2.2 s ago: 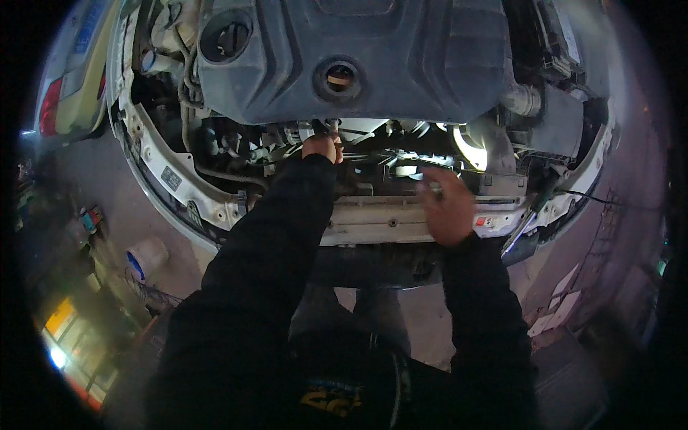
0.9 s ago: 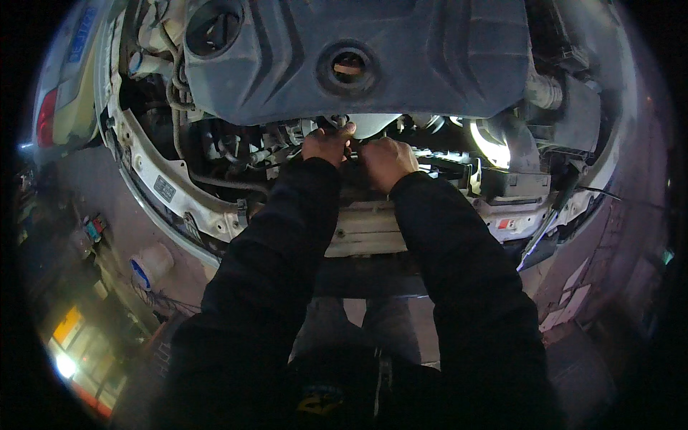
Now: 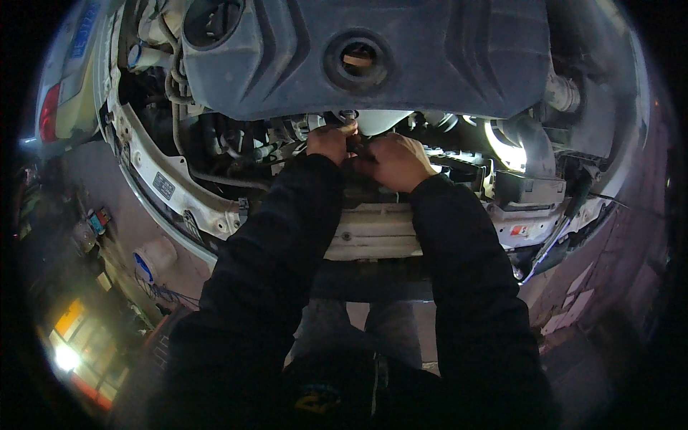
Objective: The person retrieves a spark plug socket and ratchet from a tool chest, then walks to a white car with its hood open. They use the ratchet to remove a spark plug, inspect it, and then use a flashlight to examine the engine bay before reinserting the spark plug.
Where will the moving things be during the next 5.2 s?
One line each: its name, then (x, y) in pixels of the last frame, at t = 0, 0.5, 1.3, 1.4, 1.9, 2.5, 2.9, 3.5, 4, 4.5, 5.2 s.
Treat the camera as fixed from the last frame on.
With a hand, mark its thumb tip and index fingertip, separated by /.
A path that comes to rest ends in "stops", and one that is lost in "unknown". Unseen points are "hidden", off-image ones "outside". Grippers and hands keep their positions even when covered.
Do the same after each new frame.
left hand: (357, 125)/(356, 134) (352, 121)/(351, 132) (355, 121)/(358, 130) (351, 119)/(358, 131) (358, 126)/(354, 135) (354, 137)/(356, 133) (353, 150)/(353, 138) (346, 150)/(346, 137) (354, 142)/(357, 141) (357, 134)/(358, 142) (354, 131)/(363, 143)
right hand: (360, 163)/(371, 159) (361, 164)/(373, 158) (369, 159)/(374, 153) (373, 161)/(378, 154) (369, 163)/(375, 157) (372, 162)/(377, 158) (372, 155)/(377, 151) (366, 158)/(369, 157) (361, 154)/(367, 153) (368, 157)/(377, 153) (355, 129)/(354, 138)

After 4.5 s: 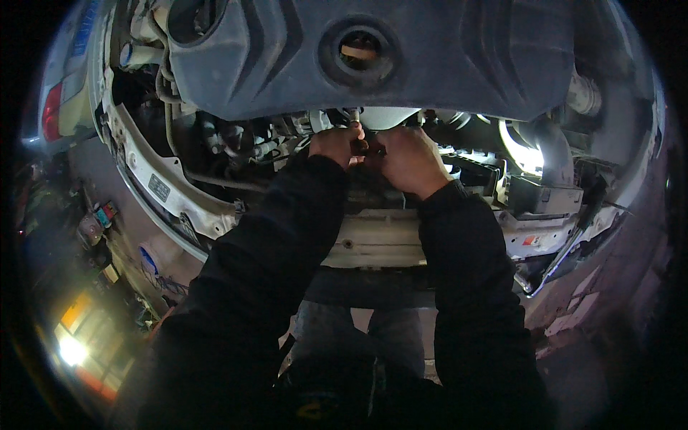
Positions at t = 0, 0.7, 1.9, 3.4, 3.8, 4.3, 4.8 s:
left hand: (362, 129)/(363, 137) (359, 125)/(369, 139) (394, 162)/(385, 144) (385, 151)/(389, 148) (377, 146)/(385, 148) (373, 149)/(379, 150) (382, 164)/(377, 144)
right hand: (373, 154)/(383, 150) (359, 124)/(359, 134) (369, 122)/(366, 136) (390, 172)/(402, 167) (379, 138)/(379, 148) (360, 129)/(362, 141) (376, 147)/(383, 138)

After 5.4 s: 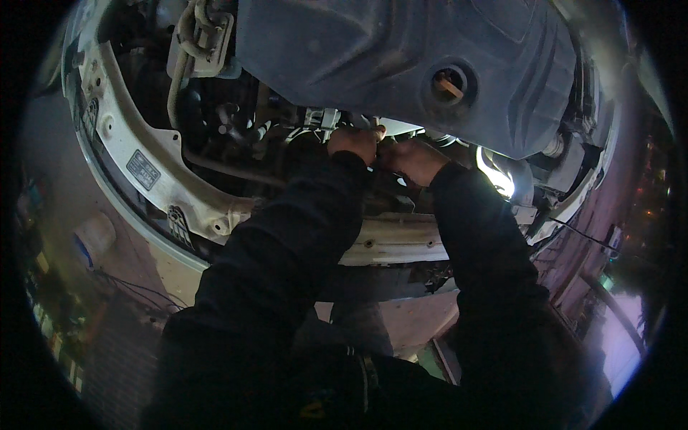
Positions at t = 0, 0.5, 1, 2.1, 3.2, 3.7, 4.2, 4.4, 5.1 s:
left hand: (375, 140)/(370, 138) (371, 140)/(374, 131) (364, 126)/(372, 139) (359, 160)/(356, 146) (375, 127)/(370, 135) (371, 124)/(374, 134) (361, 126)/(370, 133) (369, 145)/(372, 151) (401, 184)/(399, 179)
right hand: (383, 164)/(377, 159) (385, 147)/(385, 144) (377, 128)/(371, 138) (371, 133)/(365, 136) (389, 170)/(394, 167) (393, 140)/(394, 135) (385, 167)/(389, 160) (389, 178)/(396, 169) (403, 178)/(399, 168)

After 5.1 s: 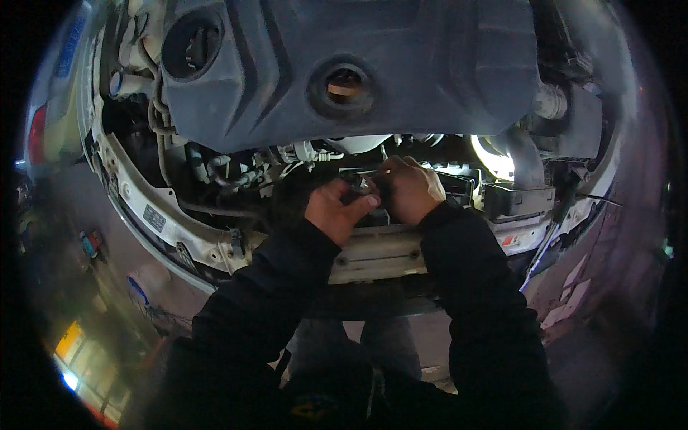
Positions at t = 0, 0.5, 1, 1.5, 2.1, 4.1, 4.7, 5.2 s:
red and black screwdriver: (376, 177) (398, 195) (410, 199) (455, 193) (540, 271) (486, 272) stops
grey sensor cable with connector: (362, 185) (384, 205) (376, 189) (377, 167) (361, 160) (358, 156) (345, 155) (351, 156)
left hand: (371, 199)/(371, 194) (400, 213)/(403, 192) (385, 193)/(388, 182) (391, 191)/(390, 187) (354, 162)/(346, 161) (360, 166)/(350, 162) (345, 164)/(336, 161) (351, 161)/(338, 164)
right hand: (385, 192)/(380, 182) (408, 201)/(405, 183) (403, 203)/(403, 187) (442, 181)/(448, 169) (557, 269)/(554, 239) (521, 253)/(509, 232) (520, 252)/(507, 235) (516, 250)/(506, 235)

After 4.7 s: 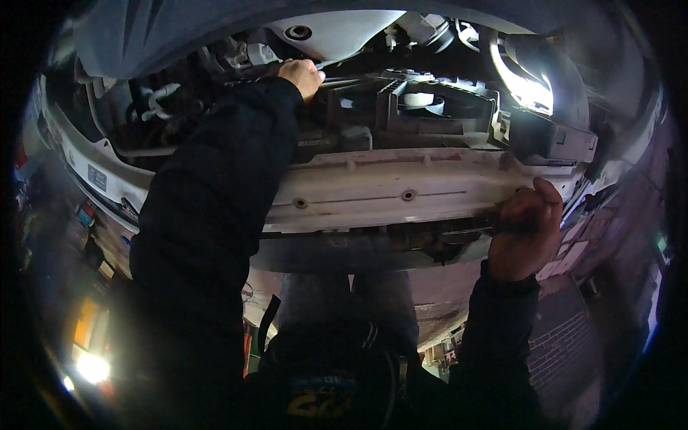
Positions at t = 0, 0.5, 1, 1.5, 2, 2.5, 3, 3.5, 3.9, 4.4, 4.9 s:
red and black screwdriver: (499, 226) (501, 226) (500, 225) (497, 225) (494, 226) (493, 223) (494, 217) (481, 222) (455, 228) (443, 216) (446, 215)
black work light: hidden hidden hidden hidden hidden hidden hidden hidden hidden (600, 110) (612, 127)
grey sensor cable with connector: (325, 64) (331, 66) (326, 65) (363, 65) (328, 61) (320, 66) (326, 67) stops
left hand: (323, 75)/(314, 73) (330, 70)/(316, 76) (328, 76)/(314, 74) (367, 78)/(353, 80) (320, 68)/(307, 69) (315, 93)/(300, 89) (239, 180)/(223, 103) (451, 247)/(474, 193) (434, 240)/(454, 206) (416, 221)/(433, 204) (419, 225)/(439, 204)
right hand: (554, 209)/(536, 180) (548, 205)/(535, 180) (543, 204)/(532, 182) (539, 205)/(530, 184) (533, 206)/(527, 186) (534, 200)/(523, 183) (527, 189)/(515, 173) (521, 187)/(511, 173) (581, 188)/(593, 166) (584, 130)/(585, 102) (621, 150)/(626, 113)

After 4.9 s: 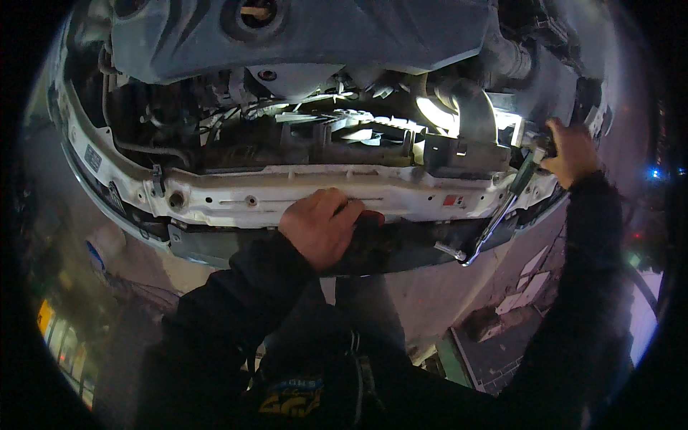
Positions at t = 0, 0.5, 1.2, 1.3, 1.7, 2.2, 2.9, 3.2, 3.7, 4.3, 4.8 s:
red and black screwdriver: (368, 218) (366, 222) (318, 232) (312, 222) (320, 217) (296, 205) (269, 176) (246, 172) (261, 179) (277, 174) (253, 369)
black work light: (535, 142) (496, 193) (376, 198) (362, 201) (357, 200) (343, 199) (304, 176) (283, 168) (300, 171) (307, 170) (262, 372)
left hand: (346, 228)/(359, 208) (345, 225)/(353, 209) (334, 236)/(322, 186) (326, 232)/(311, 177) (317, 225)/(326, 171) (304, 225)/(307, 201) (315, 192)/(294, 156) (287, 175)/(278, 153) (299, 190)/(286, 158) (311, 181)/(296, 155) (264, 384)/(258, 359)
right hand: (547, 160)/(549, 126) (519, 208)/(519, 197) (413, 175)/(378, 197) (401, 178)/(367, 200) (391, 184)/(359, 201) (383, 181)/(348, 205) (340, 172)/(316, 214) (374, 178)/(378, 177) (368, 181)/(376, 172) (367, 178)/(380, 171) (398, 126)/(414, 114)

